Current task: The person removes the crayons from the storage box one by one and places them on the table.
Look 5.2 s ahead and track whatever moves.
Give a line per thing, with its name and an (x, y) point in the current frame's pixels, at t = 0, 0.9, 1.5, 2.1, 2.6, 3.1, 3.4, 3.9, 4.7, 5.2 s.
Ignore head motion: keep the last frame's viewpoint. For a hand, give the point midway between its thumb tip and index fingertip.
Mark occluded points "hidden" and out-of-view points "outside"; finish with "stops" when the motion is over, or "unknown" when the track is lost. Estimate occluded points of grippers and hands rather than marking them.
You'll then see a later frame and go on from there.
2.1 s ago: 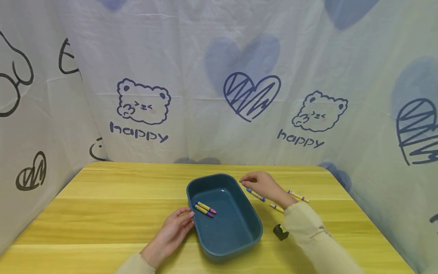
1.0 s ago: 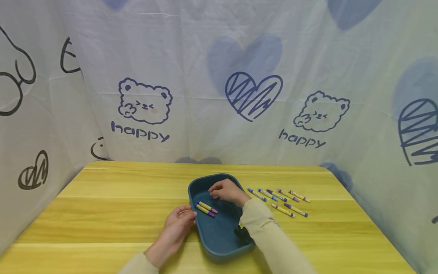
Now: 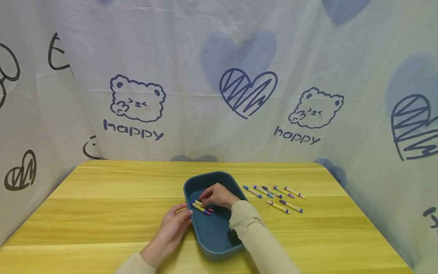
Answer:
pink crayon with yellow wrapper: (203, 205) (205, 199) (206, 191) (212, 176) (230, 172) (250, 172) (261, 175) (276, 184) (295, 198) (298, 202)
right hand: (200, 200) (201, 194) (203, 187) (210, 173) (226, 168) (246, 169) (255, 172) (269, 180) (287, 194) (291, 198)

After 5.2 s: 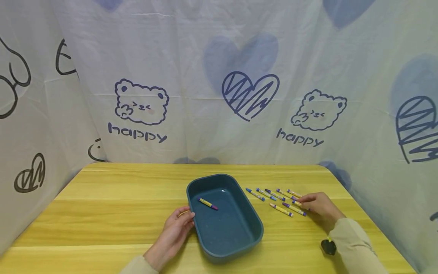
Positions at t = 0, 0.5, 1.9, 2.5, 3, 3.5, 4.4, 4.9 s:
right hand: (294, 200) (294, 201) (256, 179) (232, 177) (213, 182) (208, 192) (204, 198) (205, 199)

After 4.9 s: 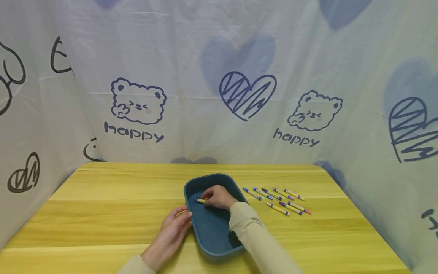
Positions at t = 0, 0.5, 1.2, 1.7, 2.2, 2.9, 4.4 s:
purple crayon with yellow wrapper: (205, 202) (205, 201) (203, 192) (213, 176) (235, 168) (278, 170) (311, 203)
right hand: (202, 199) (202, 198) (202, 189) (210, 174) (231, 166) (270, 167) (302, 199)

